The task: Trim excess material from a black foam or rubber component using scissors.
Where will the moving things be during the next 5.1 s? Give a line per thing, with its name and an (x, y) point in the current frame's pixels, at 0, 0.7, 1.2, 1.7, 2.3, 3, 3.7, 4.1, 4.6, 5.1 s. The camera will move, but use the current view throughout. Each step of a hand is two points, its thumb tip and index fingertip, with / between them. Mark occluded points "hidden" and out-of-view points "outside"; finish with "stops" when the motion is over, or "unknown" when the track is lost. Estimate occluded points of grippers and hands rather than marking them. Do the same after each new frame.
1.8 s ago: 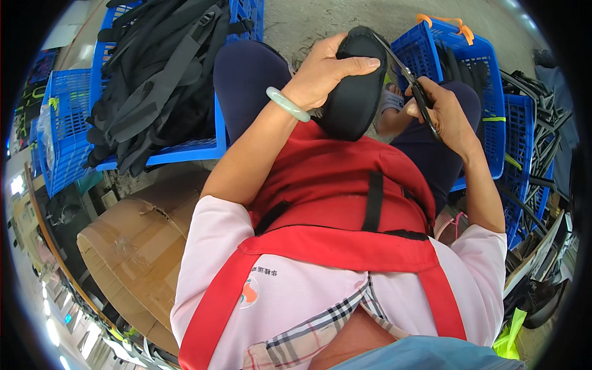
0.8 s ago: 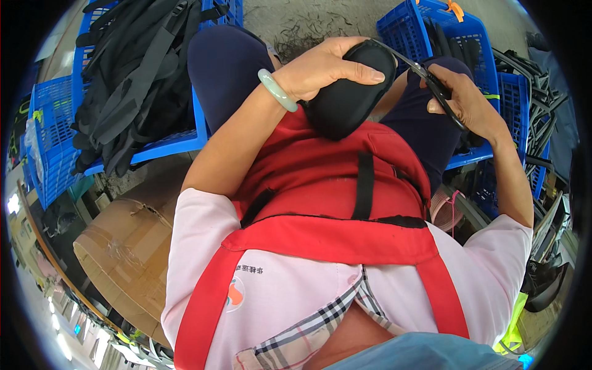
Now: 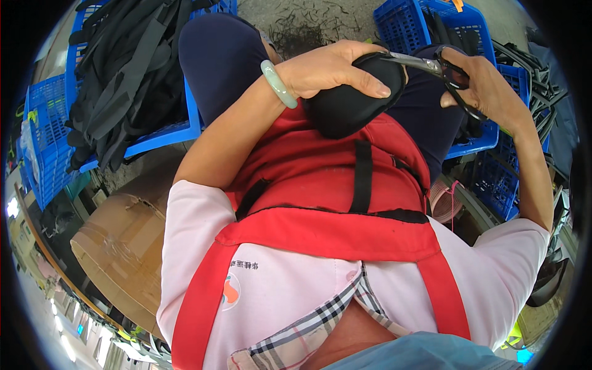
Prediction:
black-handled metal scissors: (437, 68) (430, 57) (435, 39) (509, 28) (345, 31) (345, 31) (349, 36) (348, 34) (345, 39) (341, 38)
black padded foam strap: (354, 100) (354, 107) (356, 93) outside outside outside outside outside outside outside
left hand: (387, 95)/(398, 80) (387, 105)/(394, 82) (394, 91)/(397, 64) (363, 46)/(365, 52) outside (287, 3)/outside (298, 7)/outside (305, 14)/outside (299, 12)/outside (297, 8)/outside
right hand: (441, 104)/(452, 73) (451, 88)/(455, 46) (428, 68)/(442, 53) (461, 7)/(457, 3) (335, 79)/(339, 40) (343, 71)/(340, 49) (340, 66)/(348, 51) (340, 70)/(354, 53) (337, 70)/(352, 58) (327, 71)/(345, 50)

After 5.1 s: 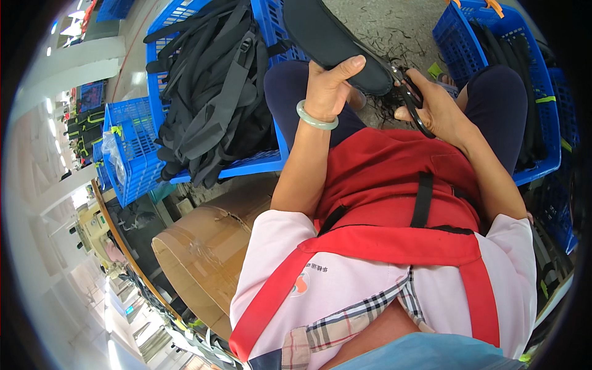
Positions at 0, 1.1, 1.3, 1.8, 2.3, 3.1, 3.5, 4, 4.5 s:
black padded foam strap: (319, 33) (324, 35) (322, 37) (327, 38) (331, 41) (337, 46) (339, 47) stops
left hand: (359, 60)/(352, 49) (358, 57)/(353, 47) (358, 59)/(351, 48) (344, 48)/(341, 38) (357, 58)/(349, 45) (350, 51)/(345, 39) (357, 58)/(351, 47) (356, 64)/(349, 48) (357, 64)/(352, 48)
right hand: (393, 116)/(408, 91) (395, 107)/(406, 80) (398, 110)/(405, 79) (403, 99)/(409, 85) (403, 108)/(405, 77) (404, 97)/(411, 81) (399, 102)/(407, 77) (401, 107)/(409, 81) (407, 97)/(412, 78)

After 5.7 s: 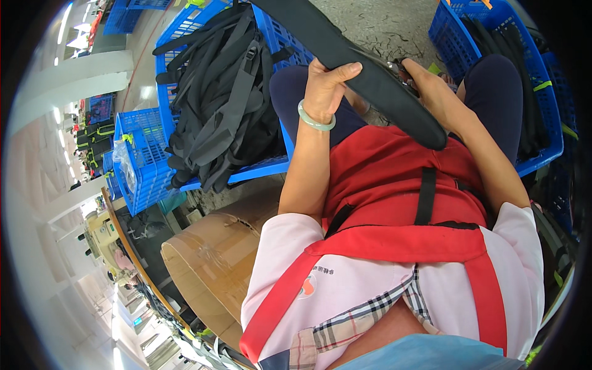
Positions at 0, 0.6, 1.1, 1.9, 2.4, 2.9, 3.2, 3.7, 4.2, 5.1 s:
black padded foam strap: (340, 54) (345, 59) (349, 62) (355, 67) (356, 69) (355, 69) (356, 69) (354, 68) (357, 70) (361, 75)
left hand: (356, 68)/(349, 57) (354, 69)/(345, 56) (354, 68)/(346, 56) (350, 60)/(343, 52) (343, 61)/(339, 50) (340, 56)/(336, 47) (347, 61)/(343, 53) stops
right hand: (408, 97)/(406, 74) (411, 108)/(410, 72) (406, 94)/(411, 77) (410, 91)/(408, 75) (410, 102)/(407, 81) (407, 90)/(404, 66) (407, 89)/(404, 68) (402, 91)/(404, 72) (402, 89)/(403, 71) (401, 98)/(402, 70)

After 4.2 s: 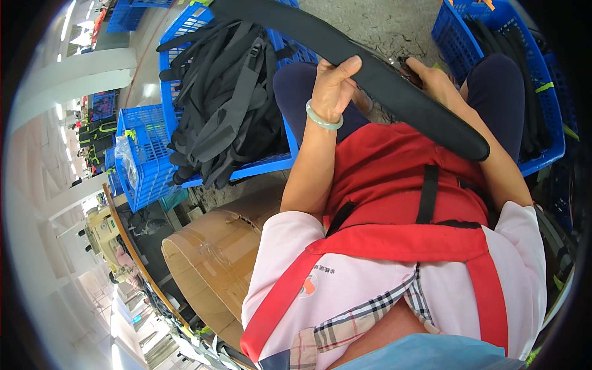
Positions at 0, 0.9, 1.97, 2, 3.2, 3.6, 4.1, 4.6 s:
black-handled metal scissors: (401, 68) (399, 69) (401, 66) (404, 66) (409, 66) (452, 49) (517, 97) (506, 23)
black padded foam strap: (361, 67) (365, 72) (366, 70) (366, 70) (375, 72) (417, 65) (508, 63) hidden
left hand: (355, 59)/(349, 49) (356, 58)/(349, 48) (351, 58)/(350, 45) (351, 57)/(349, 44) (369, 62)/(365, 51) (362, 53)/(374, 45) (377, 63)/(384, 57) (294, 65)/(291, 57)
right hand: (405, 87)/(406, 69) (404, 95)/(405, 68) (409, 92)/(404, 66) (410, 92)/(405, 66) (400, 77)/(409, 73) (442, 43)/(435, 44) (512, 90)/(512, 91) (494, 26)/(490, 20)

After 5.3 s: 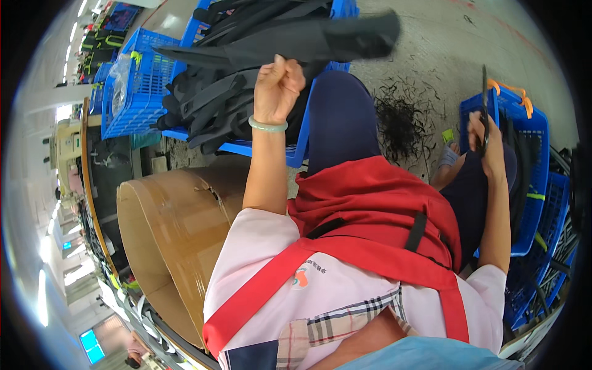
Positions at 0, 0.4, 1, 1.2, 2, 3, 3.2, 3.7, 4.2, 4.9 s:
black-handled metal scissors: (485, 116) (450, 103) (467, 110) (469, 109) (448, 137) (439, 135) (439, 134) (438, 132) (437, 126) (434, 121)
black padded foam strap with buckle: (282, 44) (383, 69) (418, 65) (414, 64) (387, 54) (395, 62) stops
left hand: (276, 60)/(287, 68) (395, 95)/(413, 88) (427, 97)/(430, 87) (422, 93)/(425, 85) (409, 96)/(412, 83) (411, 105)/(413, 93) (410, 108)/(414, 95) (412, 111)/(415, 98) (404, 88)/(404, 78) (404, 91)/(405, 80)
right hand: (471, 114)/(467, 122) (431, 131)/(430, 133) (447, 114)/(449, 115) (450, 114)/(451, 116) (436, 156)/(445, 138) (425, 156)/(437, 144) (425, 154)/(439, 142) (425, 150)/(437, 141) (430, 146)/(440, 132) (425, 146)/(434, 127)

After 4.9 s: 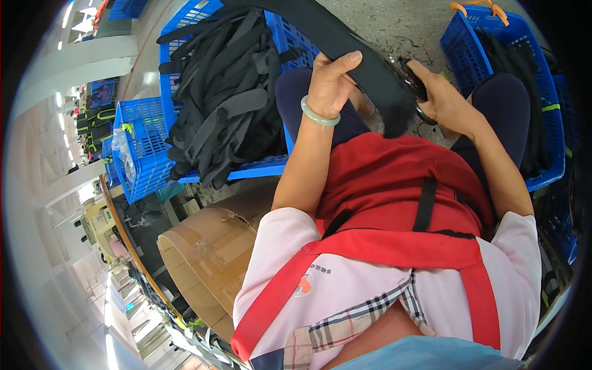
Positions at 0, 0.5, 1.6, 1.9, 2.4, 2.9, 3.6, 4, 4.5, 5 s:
right hand: (408, 102)/(410, 79) (411, 95)/(410, 75) (413, 84)/(415, 71) (403, 107)/(415, 79) (405, 98)/(421, 85) (399, 99)/(416, 88) (400, 99)/(415, 84) (396, 105)/(410, 86) (396, 97)/(412, 87) (395, 98)/(410, 86)

